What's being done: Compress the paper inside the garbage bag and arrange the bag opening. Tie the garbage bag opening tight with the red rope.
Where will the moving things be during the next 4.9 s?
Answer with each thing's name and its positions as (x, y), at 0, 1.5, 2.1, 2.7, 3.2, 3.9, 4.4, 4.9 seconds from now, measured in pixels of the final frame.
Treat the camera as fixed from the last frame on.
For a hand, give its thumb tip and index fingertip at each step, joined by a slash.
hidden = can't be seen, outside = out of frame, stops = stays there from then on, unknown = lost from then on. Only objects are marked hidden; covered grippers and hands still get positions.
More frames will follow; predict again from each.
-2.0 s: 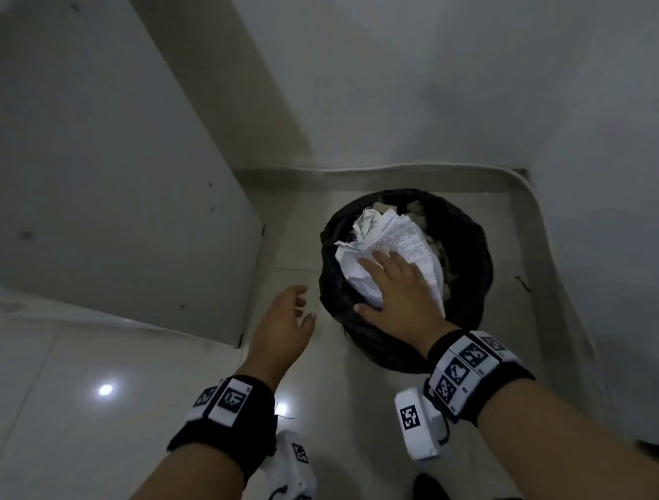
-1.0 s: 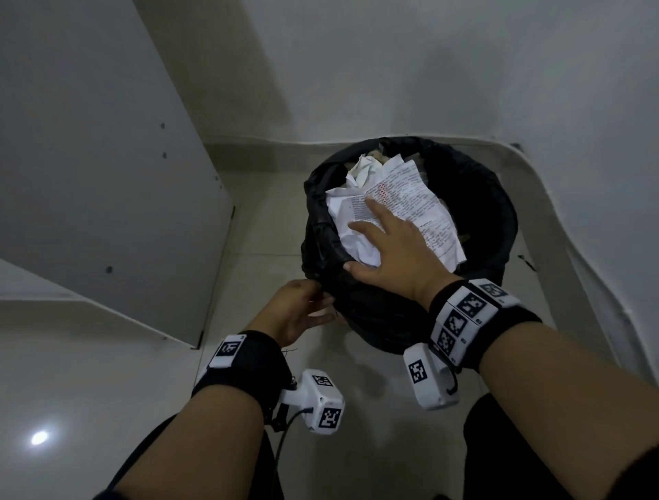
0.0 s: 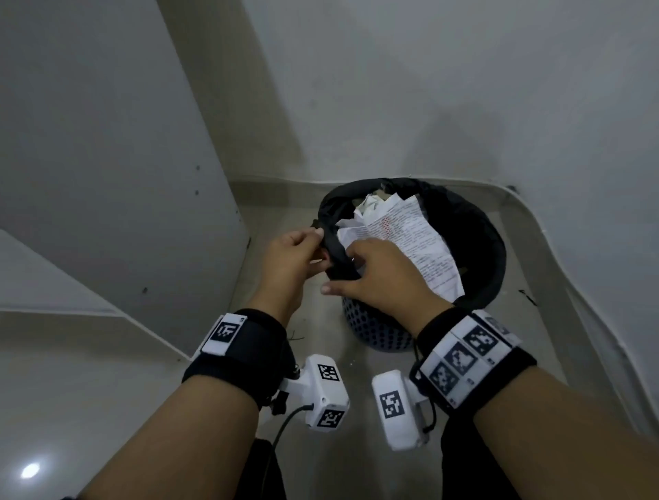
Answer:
black garbage bag: (412, 247) (410, 267) (401, 252) (403, 254) (402, 253) (398, 254) (384, 260) (400, 248)
left hand: (319, 233)/(327, 241) (353, 199)/(360, 209) (331, 161)/(333, 189) (359, 167)/(354, 186) (398, 200)/(380, 202) (426, 221)/(392, 192) (402, 243)/(394, 226) (388, 208)/(374, 193)
right hand: (323, 286)/(346, 270) (428, 295)/(449, 304) (450, 254)/(452, 252) (455, 219)/(465, 217) (478, 212)/(468, 214) (436, 192)/(428, 189) (403, 198)/(412, 209) (446, 188)/(436, 165)

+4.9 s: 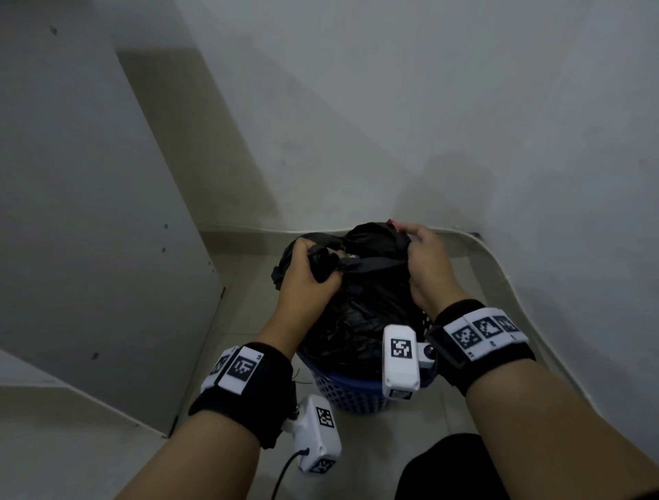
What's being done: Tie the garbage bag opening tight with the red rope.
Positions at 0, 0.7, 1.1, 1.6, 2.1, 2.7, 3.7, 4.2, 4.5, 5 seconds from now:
black garbage bag: (358, 304) (361, 302) (339, 307) (337, 299) (344, 291) (353, 276) (356, 297) (363, 287) (368, 286) (373, 272)
red drawstring rope: (392, 224) (376, 217) (327, 225) (326, 211) (330, 194) (358, 111) (405, 99) (424, 143) (375, 137) (395, 140)
left hand: (341, 269)/(326, 255) (350, 253)/(320, 237) (323, 255)/(328, 233) (312, 217)/(312, 212) (331, 202)/(318, 167) (349, 166)/(366, 174) (367, 201)/(368, 193) (379, 196)/(345, 160) (362, 158)/(354, 155) (368, 219)/(358, 195)
right hand: (398, 247)/(388, 226) (388, 210)/(383, 215) (324, 241)/(322, 222) (336, 214)/(336, 207) (340, 187)/(337, 188) (377, 85)/(378, 72) (369, 158)/(364, 168) (391, 194)/(380, 164) (353, 209)/(362, 179) (393, 191)/(387, 190)

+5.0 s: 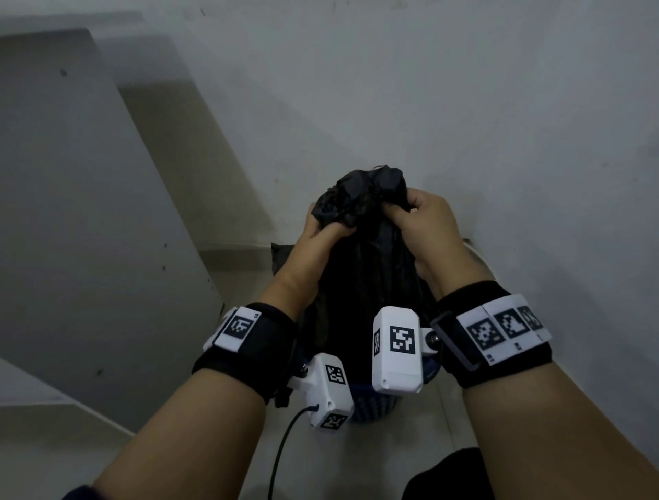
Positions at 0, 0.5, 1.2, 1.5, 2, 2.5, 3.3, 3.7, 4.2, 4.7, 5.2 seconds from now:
black garbage bag: (360, 276) (352, 275) (365, 295) (373, 309) (369, 308) (367, 314) (358, 324) (355, 329) (354, 330) (355, 328) (358, 326)
red drawstring rope: (371, 155) (390, 156) (503, 231) (477, 211) (437, 180) (401, 151) (404, 252) (406, 299) (393, 316) (381, 284) (410, 274)
left hand: (353, 227)/(344, 206) (342, 177)/(340, 164) (369, 259)/(374, 243) (397, 273)/(384, 255) (386, 265)/(391, 282) (386, 262)/(383, 287) (388, 304)/(379, 289) (368, 294)/(370, 287) (355, 278)/(361, 282) (369, 280)/(370, 279) (348, 273)/(359, 277)
right hand: (374, 200)/(369, 200) (339, 198)/(345, 183) (404, 198)/(400, 203) (409, 201)/(399, 201) (400, 236)/(404, 233) (395, 233)/(391, 241) (398, 267)/(392, 260) (420, 266)/(407, 255) (405, 256)/(393, 267) (368, 252)/(363, 260) (421, 241)/(414, 248)

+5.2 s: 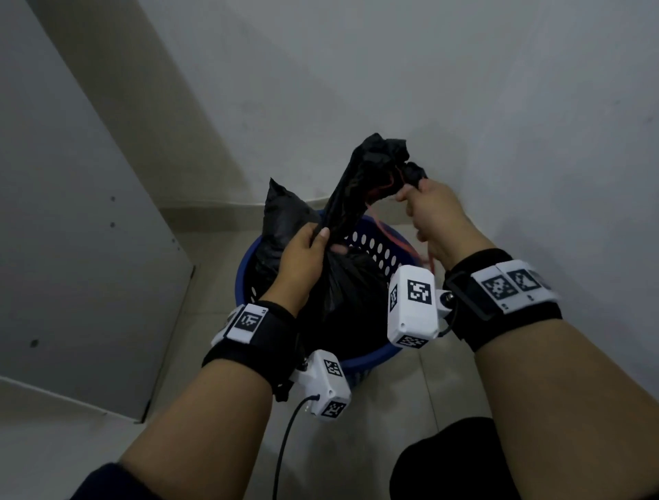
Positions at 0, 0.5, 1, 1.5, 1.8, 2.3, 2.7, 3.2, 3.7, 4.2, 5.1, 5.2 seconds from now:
black garbage bag: (335, 287) (334, 289) (335, 294) (337, 290) (330, 292) (336, 289) (335, 283) (331, 281) (330, 278) (331, 285) (312, 288) (305, 289)
red drawstring rope: (393, 229) (431, 225) (405, 367) (408, 189) (448, 129) (420, 215) (400, 274) (380, 221) (362, 246) (421, 273) (361, 320) (335, 319)
left hand: (324, 228)/(336, 234) (340, 228)/(347, 236) (341, 233)/(344, 245) (337, 224)/(346, 221) (352, 224)/(347, 237) (344, 226)/(346, 222) (316, 211)/(329, 187) (324, 218)/(327, 223) (312, 218)/(306, 241) (343, 232)/(327, 230) (315, 228)/(316, 237) (315, 225)/(317, 233)
right hand: (407, 191)/(399, 198) (355, 246)/(335, 203) (363, 249)/(367, 245) (378, 189)/(366, 197) (363, 232)/(350, 205) (372, 236)/(369, 226) (382, 222)/(366, 208) (393, 175)/(386, 174) (359, 207)/(330, 191) (361, 230)/(362, 229) (315, 269)/(309, 288) (304, 272)/(300, 279)

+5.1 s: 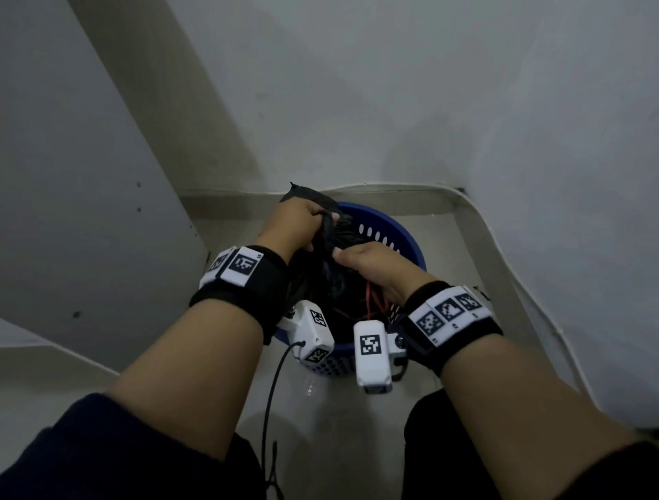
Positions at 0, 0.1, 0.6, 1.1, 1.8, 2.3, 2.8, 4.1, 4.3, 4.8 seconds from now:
black garbage bag: (329, 270) (323, 270) (313, 277) (315, 278) (334, 268) (329, 271) (327, 268) (323, 272) stops
red drawstring rope: (375, 300) (350, 299) (362, 257) (373, 216) (354, 230) (352, 266) (372, 296) (322, 287) (291, 287) (307, 230)
left hand: (333, 214)/(333, 223) (333, 211)/(334, 219) (313, 235)/(325, 234) (316, 250)/(334, 253) (304, 227)/(312, 210) (309, 232)/(330, 218) (316, 214)/(311, 225) (306, 217)/(304, 227) (309, 214)/(310, 224) (319, 232)/(298, 210)
right hand: (333, 251)/(327, 269) (323, 254)/(319, 261) (327, 247)/(319, 245) (338, 210)/(341, 218) (373, 195)/(396, 189) (327, 218)/(335, 187) (350, 231)/(337, 216) (307, 246)/(309, 256) (316, 233)/(318, 240) (321, 220)/(308, 238)

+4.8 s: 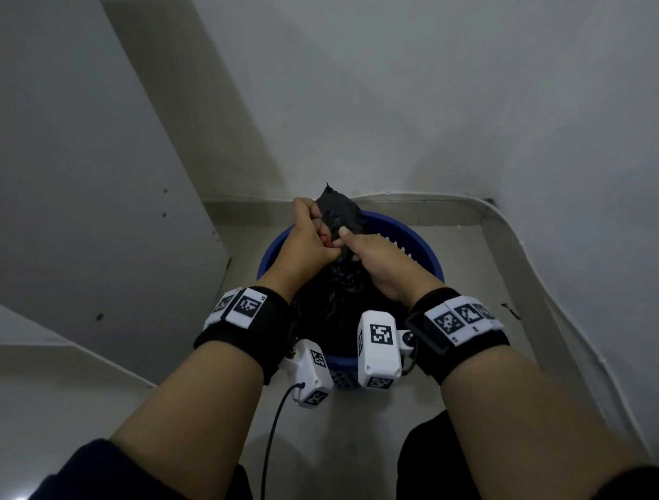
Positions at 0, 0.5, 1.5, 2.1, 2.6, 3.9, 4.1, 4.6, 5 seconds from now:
red drawstring rope: (326, 240) (338, 211) (337, 221) (330, 227) (342, 247) (333, 199) (332, 189) (352, 213) (364, 238)
left hand: (339, 243)/(319, 219) (353, 251)/(350, 230) (343, 238)/(339, 237) (337, 242)/(338, 239) (338, 240)/(348, 221) (322, 225)/(312, 220) (342, 234)/(360, 229) (362, 259)/(357, 250) (355, 244)/(356, 235)
right hand: (341, 230)/(327, 249) (355, 237)/(345, 240) (353, 228)/(351, 228) (346, 244)/(346, 235) (344, 249)/(334, 251) (348, 207)/(349, 209) (352, 195)/(349, 199) (370, 204)/(358, 201) (361, 213)/(366, 235)

